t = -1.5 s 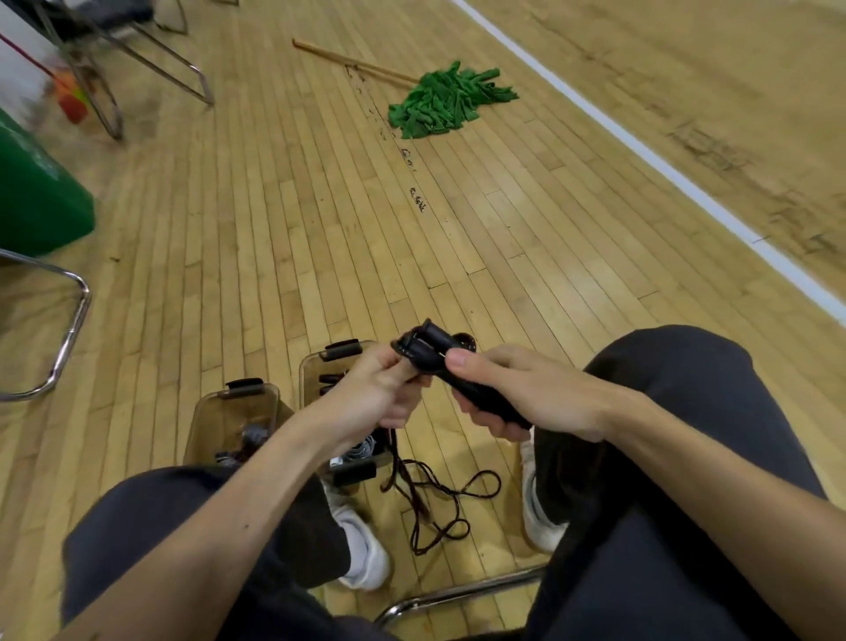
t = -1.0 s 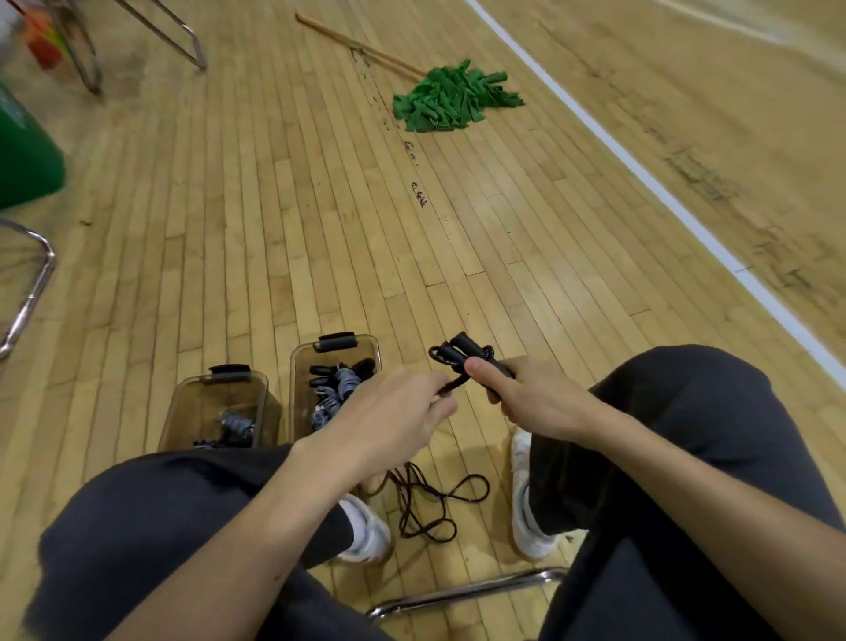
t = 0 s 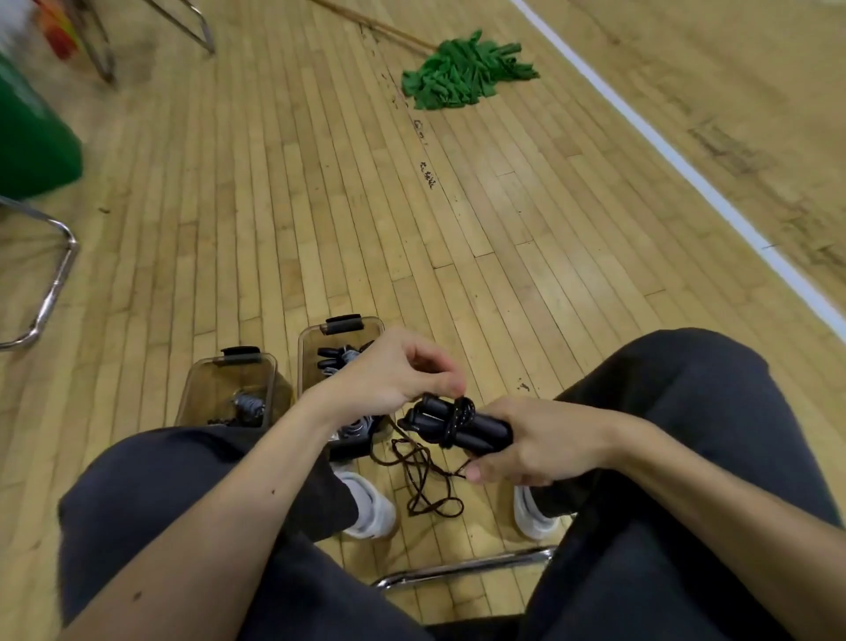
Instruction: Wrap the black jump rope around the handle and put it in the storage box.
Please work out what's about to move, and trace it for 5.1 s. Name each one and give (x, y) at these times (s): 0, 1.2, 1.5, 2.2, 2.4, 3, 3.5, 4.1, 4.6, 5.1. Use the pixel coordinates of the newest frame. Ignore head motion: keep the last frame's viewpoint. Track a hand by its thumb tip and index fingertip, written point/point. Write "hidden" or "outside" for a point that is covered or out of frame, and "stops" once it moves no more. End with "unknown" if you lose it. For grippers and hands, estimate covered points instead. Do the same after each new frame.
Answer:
black jump rope: (459, 424) (482, 345) (476, 377) (474, 445) (473, 442) (476, 373) (521, 325) (468, 388) (463, 441) (472, 467)
left hand: (465, 387)/(466, 391) (477, 385)/(473, 390) (470, 386)/(460, 374) (492, 416)/(476, 409) (502, 409)/(485, 406) (494, 336)/(508, 376) (497, 345)/(483, 403) (450, 399)/(442, 384) (482, 429)/(463, 417) (494, 441)/(475, 431)
right hand: (459, 470)/(483, 461) (482, 384)/(490, 373) (482, 412)/(490, 399) (496, 492)/(514, 490) (492, 493)/(504, 492) (473, 431)/(477, 434) (505, 371)/(517, 372) (470, 425)/(473, 416) (485, 477)/(492, 475) (500, 512)/(507, 507)

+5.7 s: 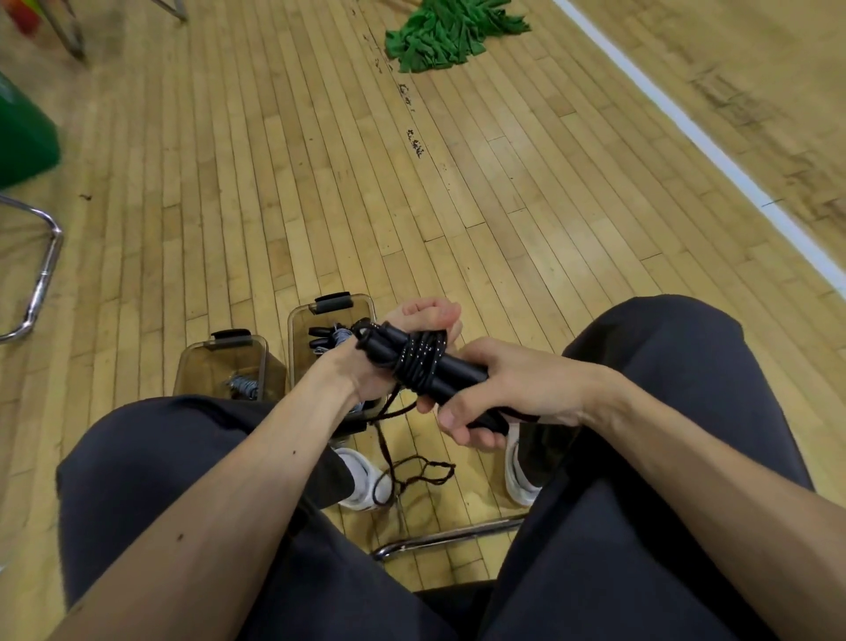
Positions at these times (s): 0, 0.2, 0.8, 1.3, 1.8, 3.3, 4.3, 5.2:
black jump rope: (426, 363) (420, 351) (428, 344) (446, 297) (456, 309) (448, 321) (458, 338) (438, 425)
left hand: (462, 321)/(439, 341) (460, 310)/(436, 338) (454, 311)/(450, 334) (440, 315)/(436, 348) (441, 352)/(435, 365) (446, 328)/(465, 348) (450, 357)/(435, 348) (481, 400)/(467, 390)
right hand: (435, 426)/(423, 413) (435, 417)/(418, 401) (440, 386)/(445, 372) (446, 329)/(453, 320) (454, 333)/(464, 328) (460, 384)/(456, 371) (463, 376)/(472, 361) (472, 467)/(476, 458)

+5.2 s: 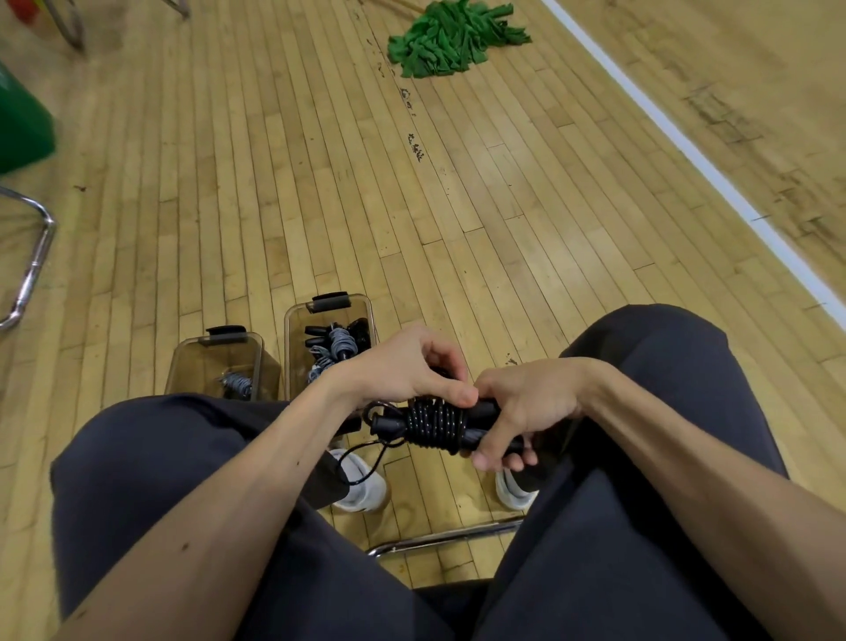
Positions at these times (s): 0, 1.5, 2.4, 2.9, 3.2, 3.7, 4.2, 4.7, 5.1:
black jump rope: (439, 423) (466, 310) (443, 416) (432, 406) (453, 417) (453, 390) (434, 326) (472, 300) (466, 368)
left hand: (482, 399)/(468, 389) (468, 355)/(466, 386) (463, 385)/(453, 383) (468, 366)/(452, 368) (471, 387)/(450, 386) (487, 349)/(457, 383) (449, 329)/(465, 362) (468, 375)/(469, 378) (455, 377)/(449, 381)
right hand: (472, 465)/(476, 456) (469, 349)/(489, 315) (470, 442)/(468, 430) (463, 445)/(458, 431) (491, 445)/(483, 421) (482, 435)/(475, 420) (449, 357)/(450, 357) (471, 331)/(491, 320) (466, 391)/(478, 373)

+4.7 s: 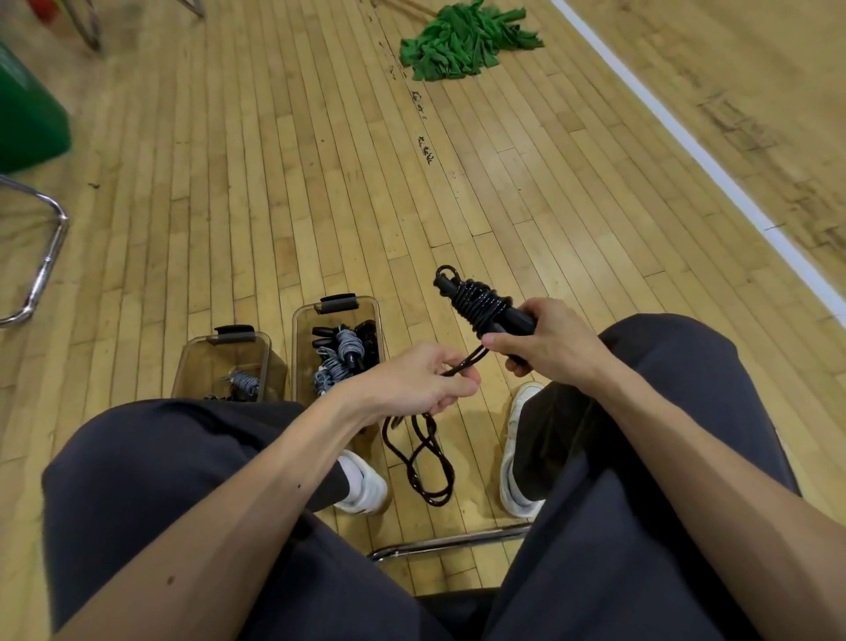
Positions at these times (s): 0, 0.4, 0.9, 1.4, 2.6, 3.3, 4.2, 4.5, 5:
black jump rope: (482, 307) (476, 375) (454, 448) (468, 376) (506, 298) (432, 403) (376, 321) (296, 343) (246, 371)
left hand: (477, 382)/(478, 385) (464, 383)/(458, 387) (488, 414)/(427, 394) (457, 371)/(446, 386) (400, 337)/(404, 362) (421, 293)/(399, 335) (359, 327)/(385, 329) (266, 332)/(312, 352) (212, 343)/(220, 370)
right hand: (482, 337)/(502, 327) (474, 397)/(487, 379) (490, 468)/(491, 457) (509, 414)/(475, 418) (498, 324)/(510, 328) (464, 428)/(454, 433) (410, 351)/(396, 309) (264, 362)/(308, 337) (227, 337)/(250, 360)

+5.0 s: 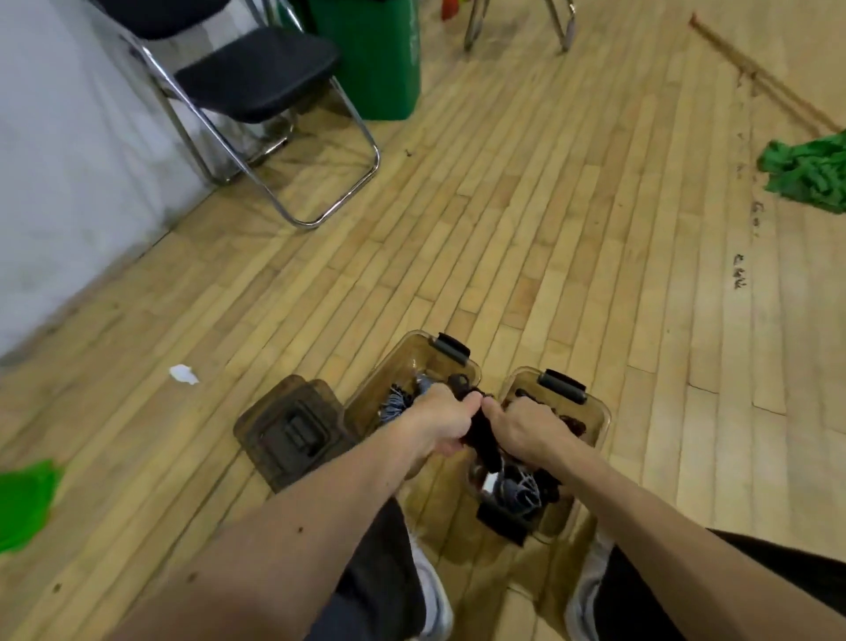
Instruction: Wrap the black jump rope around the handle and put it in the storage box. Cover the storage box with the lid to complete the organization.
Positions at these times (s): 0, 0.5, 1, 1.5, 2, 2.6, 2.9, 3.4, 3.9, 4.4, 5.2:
black jump rope: (476, 423) (429, 391) (403, 377) (419, 380) (419, 380) hidden hidden hidden hidden hidden hidden
translucent brown lid with handle: (291, 434) (291, 434) (291, 434) (288, 439) (296, 364) (407, 401) (408, 405) (419, 417) (407, 390) stops
translucent brown lid with handle: (325, 397) (325, 397) (325, 397) (325, 397) (325, 397) (325, 397) (325, 397) (325, 397) (325, 397) (325, 397) (321, 444)
left hand: (474, 386)/(457, 407) (420, 368)/(416, 381) (341, 376)/(349, 381) (282, 483)/(280, 486) (258, 396)/(266, 397) (358, 393)/(359, 395) (391, 365)/(372, 360) (445, 354)/(447, 338) (378, 416)/(385, 405) (349, 439)/(358, 437) (290, 483)/(271, 488)
right hand: (495, 393)/(496, 426) (424, 370)/(436, 378) (376, 368)/(392, 362) (304, 469)/(308, 449) (325, 344)/(337, 345) (441, 402)/(455, 417) (444, 403)/(478, 399) (457, 354)/(456, 349) (384, 421)/(394, 418) (350, 468)/(369, 439) (309, 503)/(309, 476)

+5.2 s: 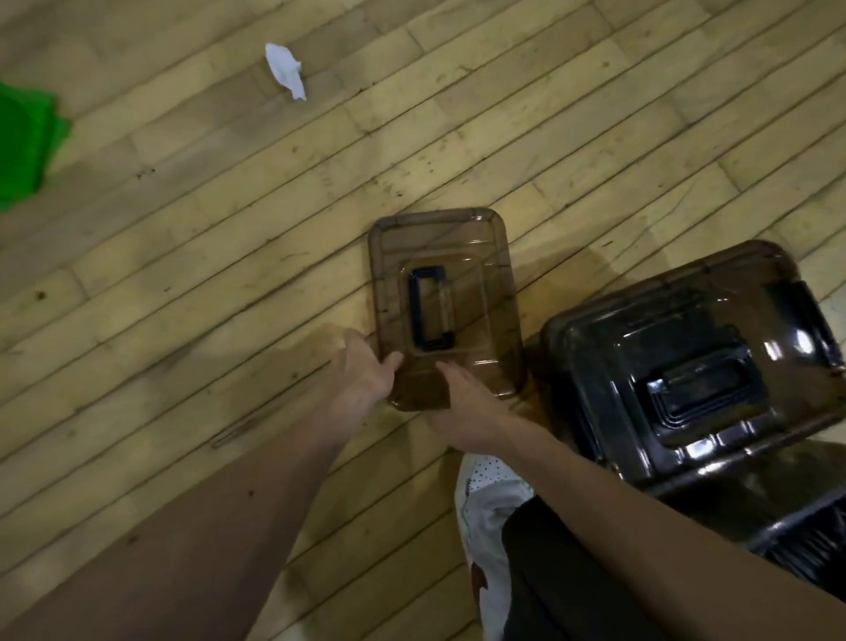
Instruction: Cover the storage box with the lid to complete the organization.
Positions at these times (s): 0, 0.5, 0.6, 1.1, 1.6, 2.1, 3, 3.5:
translucent brown lid with handle: (446, 307) (429, 192) (517, 113) outside outside (826, 584) (794, 569) outside
left hand: (395, 349)/(363, 335) (370, 266)/(360, 280) (427, 195)/(414, 211) outside outside/(823, 556) outside outside outside/(739, 619)
right hand: (426, 413)/(430, 361) (488, 278)/(502, 222) (626, 179)/(695, 84) outside outside outside outside outside

